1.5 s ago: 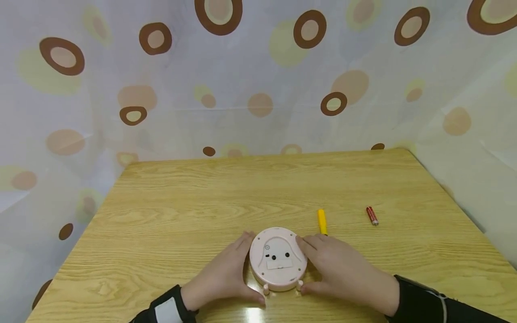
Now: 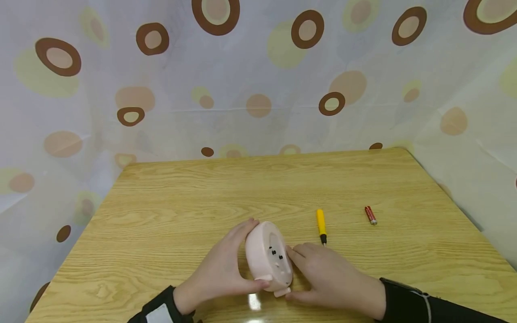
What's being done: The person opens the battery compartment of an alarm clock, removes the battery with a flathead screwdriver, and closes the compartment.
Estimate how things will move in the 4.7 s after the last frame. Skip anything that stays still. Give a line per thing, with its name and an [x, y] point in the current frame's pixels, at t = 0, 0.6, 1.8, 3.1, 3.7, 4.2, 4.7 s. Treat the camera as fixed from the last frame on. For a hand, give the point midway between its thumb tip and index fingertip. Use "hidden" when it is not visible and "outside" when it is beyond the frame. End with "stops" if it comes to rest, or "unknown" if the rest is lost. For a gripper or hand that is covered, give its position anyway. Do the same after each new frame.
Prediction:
round pink alarm clock: [269, 257] [274, 258] [278, 258] [277, 252] [279, 255] stops
left hand: [271, 246] [280, 246] [278, 256] [276, 251] [278, 250] stops
right hand: [289, 266] [295, 258] [284, 250] [296, 247] [302, 253] stops

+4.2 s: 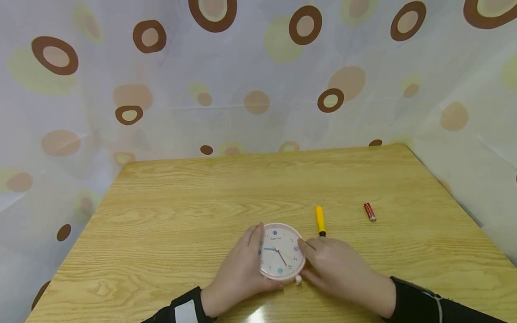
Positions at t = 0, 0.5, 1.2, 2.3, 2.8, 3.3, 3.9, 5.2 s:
round pink alarm clock: [279, 253] [279, 253] [279, 253] [277, 250] [274, 234] [269, 212] [267, 192] hidden
left hand: [278, 250] [279, 250] [274, 254] [271, 258] [267, 241] [264, 219] [265, 203] unknown
right hand: [301, 252] [301, 253] [301, 256] [296, 259] [294, 242] [292, 221] [289, 201] unknown

